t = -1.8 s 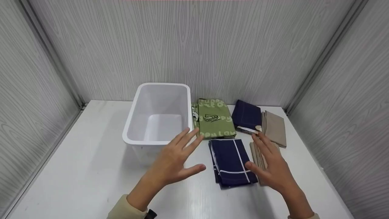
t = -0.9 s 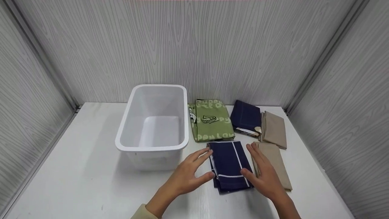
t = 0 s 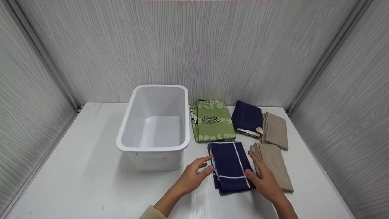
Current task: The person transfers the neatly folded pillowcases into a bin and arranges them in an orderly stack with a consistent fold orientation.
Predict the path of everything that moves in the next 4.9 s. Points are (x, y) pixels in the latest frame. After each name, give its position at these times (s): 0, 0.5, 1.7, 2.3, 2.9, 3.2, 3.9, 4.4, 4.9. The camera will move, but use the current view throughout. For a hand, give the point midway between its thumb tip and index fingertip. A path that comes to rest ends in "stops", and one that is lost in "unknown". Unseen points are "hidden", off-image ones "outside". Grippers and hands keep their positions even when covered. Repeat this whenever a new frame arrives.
left hand: (209, 158) (208, 156) (205, 156) (200, 154) (204, 154) (204, 152) (207, 150) (211, 155) (211, 156)
right hand: (245, 157) (246, 158) (247, 158) (254, 155) (250, 155) (248, 156) (244, 158) stops

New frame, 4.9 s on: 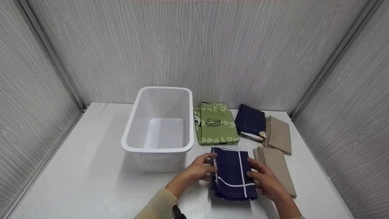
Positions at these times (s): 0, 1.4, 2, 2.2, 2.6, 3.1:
navy pillowcase with white stripes: (233, 173) (237, 163) (239, 159) (239, 157) (236, 152) (227, 146)
left hand: (215, 159) (219, 152) (219, 148) (219, 146) (216, 142) (207, 134)
right hand: (245, 162) (250, 153) (252, 148) (253, 146) (251, 142) (243, 136)

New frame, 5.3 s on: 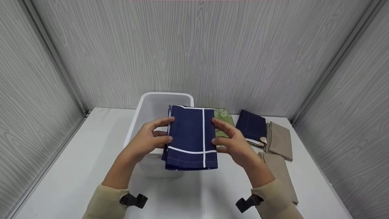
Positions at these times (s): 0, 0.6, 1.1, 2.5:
navy pillowcase with white stripes: (191, 137) (184, 136) (177, 133) (167, 129)
left hand: (171, 126) (164, 125) (157, 122) (147, 119)
right hand: (210, 127) (202, 126) (195, 122) (183, 118)

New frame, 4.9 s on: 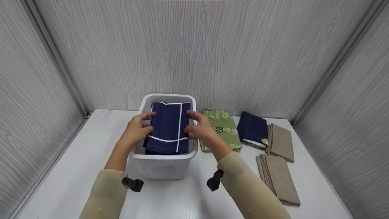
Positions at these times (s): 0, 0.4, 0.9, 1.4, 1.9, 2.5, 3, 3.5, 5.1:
navy pillowcase with white stripes: (168, 128) (169, 127) (168, 126) (168, 126) (169, 127) (169, 128) (169, 128) (170, 138) hidden
right hand: (184, 118) (183, 118) (183, 116) (183, 116) (183, 116) (184, 116) (183, 116) (184, 115) (185, 132)

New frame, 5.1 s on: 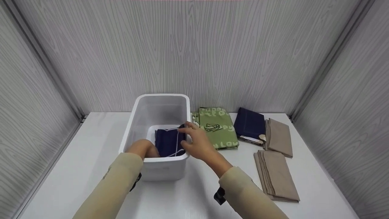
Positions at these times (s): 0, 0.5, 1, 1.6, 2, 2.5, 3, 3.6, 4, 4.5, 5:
right hand: (178, 132) (179, 133) (180, 130) (206, 122) (219, 124) (226, 135) (224, 141) (224, 146) (224, 148) (223, 152) (222, 155)

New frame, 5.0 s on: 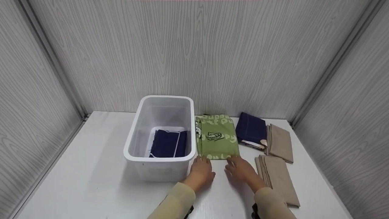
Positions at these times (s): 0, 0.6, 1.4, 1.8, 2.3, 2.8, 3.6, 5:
green printed pillowcase: (216, 137) (216, 137) (216, 142) (216, 144) (216, 145) (216, 147) (217, 149) (218, 151)
left hand: (208, 163) (211, 157) (211, 166) (211, 168) (210, 172) (209, 173) (209, 176) (203, 154)
right hand: (224, 158) (226, 153) (225, 161) (225, 164) (225, 167) (225, 169) (225, 171) (241, 157)

